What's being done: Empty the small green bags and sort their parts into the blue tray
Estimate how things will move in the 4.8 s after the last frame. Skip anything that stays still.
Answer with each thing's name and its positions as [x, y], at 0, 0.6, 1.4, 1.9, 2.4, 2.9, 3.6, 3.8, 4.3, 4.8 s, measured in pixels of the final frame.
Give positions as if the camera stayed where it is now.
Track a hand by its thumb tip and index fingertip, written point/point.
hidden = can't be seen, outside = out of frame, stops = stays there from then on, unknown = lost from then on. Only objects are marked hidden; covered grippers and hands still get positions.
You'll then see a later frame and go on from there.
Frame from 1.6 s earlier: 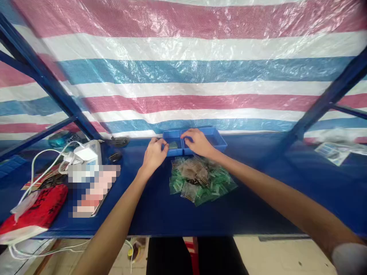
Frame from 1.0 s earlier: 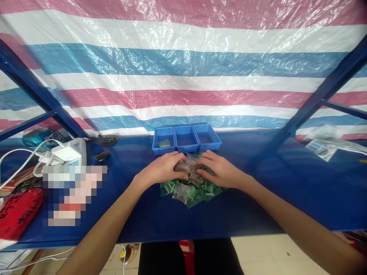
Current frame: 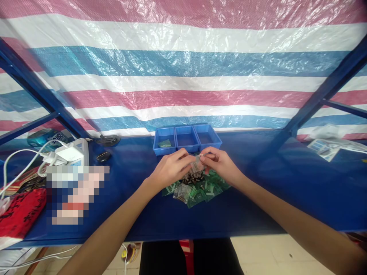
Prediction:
small clear bag of brownish parts: [196, 164] [195, 167] [197, 166] [195, 166] [194, 166] [195, 160] [207, 139] [203, 140] stops
left hand: [190, 164]/[194, 161] [190, 163]/[192, 161] [191, 165]/[196, 159] [191, 162]/[195, 153] [189, 160]/[194, 158] [191, 160]/[193, 149] [189, 162]/[195, 156] [190, 163]/[195, 158] [188, 162]/[191, 161] [188, 162]/[189, 162]
right hand: [200, 158]/[201, 159] [199, 164]/[193, 161] [198, 163]/[195, 168] [198, 163]/[194, 161] [200, 161]/[194, 158] [199, 159]/[198, 162] [211, 141]/[211, 142] [212, 140]/[212, 138] [197, 166]/[195, 168] [196, 174]/[192, 167]

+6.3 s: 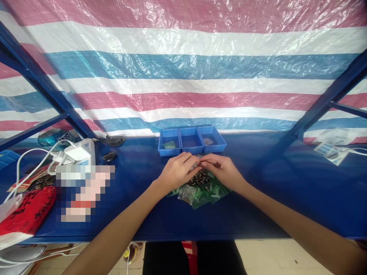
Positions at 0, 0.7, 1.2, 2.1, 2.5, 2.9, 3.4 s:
left hand: [201, 168]/[197, 165] [199, 165]/[200, 164] [201, 169]/[203, 164] [202, 171]/[205, 160] [201, 167]/[204, 161] [201, 165]/[204, 163] [204, 164]/[204, 169]
right hand: [203, 163]/[199, 163] [201, 165]/[199, 165] [202, 166]/[199, 167] [202, 166]/[203, 172] [204, 164]/[202, 169] [203, 166]/[202, 170] [205, 168]/[202, 164]

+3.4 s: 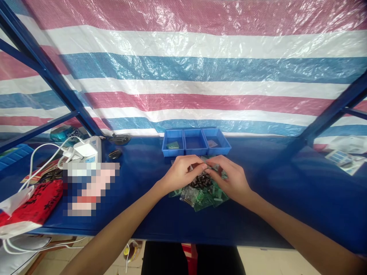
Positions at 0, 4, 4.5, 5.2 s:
small black component: [206, 164] [197, 145] stops

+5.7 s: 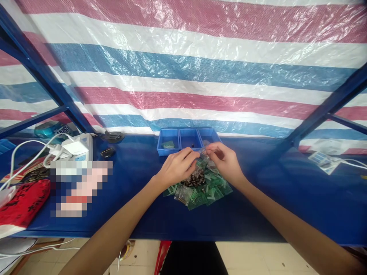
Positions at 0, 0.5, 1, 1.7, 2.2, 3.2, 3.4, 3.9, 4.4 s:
small clear bag of brownish parts: [203, 154] [205, 159] [199, 163] [198, 155] [202, 160] [207, 143] stops
left hand: [195, 161]/[198, 158] [199, 161]/[202, 159] [197, 159]/[202, 155] [196, 159]/[196, 148] [199, 162]/[200, 160] [196, 167]/[194, 166] stops
right hand: [207, 152]/[207, 152] [208, 155]/[207, 154] [202, 160]/[200, 162] [208, 157]/[202, 154] [206, 158]/[204, 159] [203, 172]/[201, 172] [203, 172]/[201, 172] [204, 172]/[204, 174] [206, 172]/[203, 174]

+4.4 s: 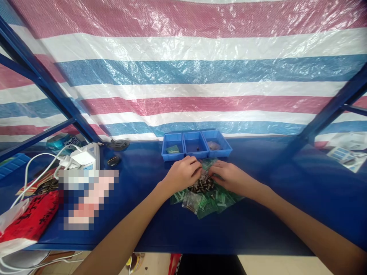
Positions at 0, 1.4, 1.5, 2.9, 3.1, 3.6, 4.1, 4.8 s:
left hand: [202, 170]/[201, 169] [206, 171]/[204, 171] [205, 171]/[204, 171] [207, 170]/[209, 167] [207, 170]/[210, 164] [208, 170]/[210, 165] stops
right hand: [213, 176]/[211, 179] [209, 170]/[208, 168] [208, 170]/[209, 168] [208, 166]/[208, 172] stops

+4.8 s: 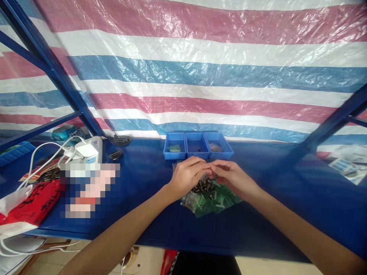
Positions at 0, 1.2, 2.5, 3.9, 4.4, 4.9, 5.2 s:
left hand: [210, 169]/[212, 167] [202, 168]/[201, 168] [203, 168]/[210, 163] [209, 169]/[209, 157] [204, 164]/[205, 162] [207, 169]/[206, 165] [202, 163]/[203, 163]
right hand: [211, 165]/[207, 170] [216, 173]/[212, 167] [214, 161]/[213, 162] [216, 161]/[211, 162] [210, 167]/[210, 171] [212, 167]/[211, 172] [212, 164]/[211, 165]

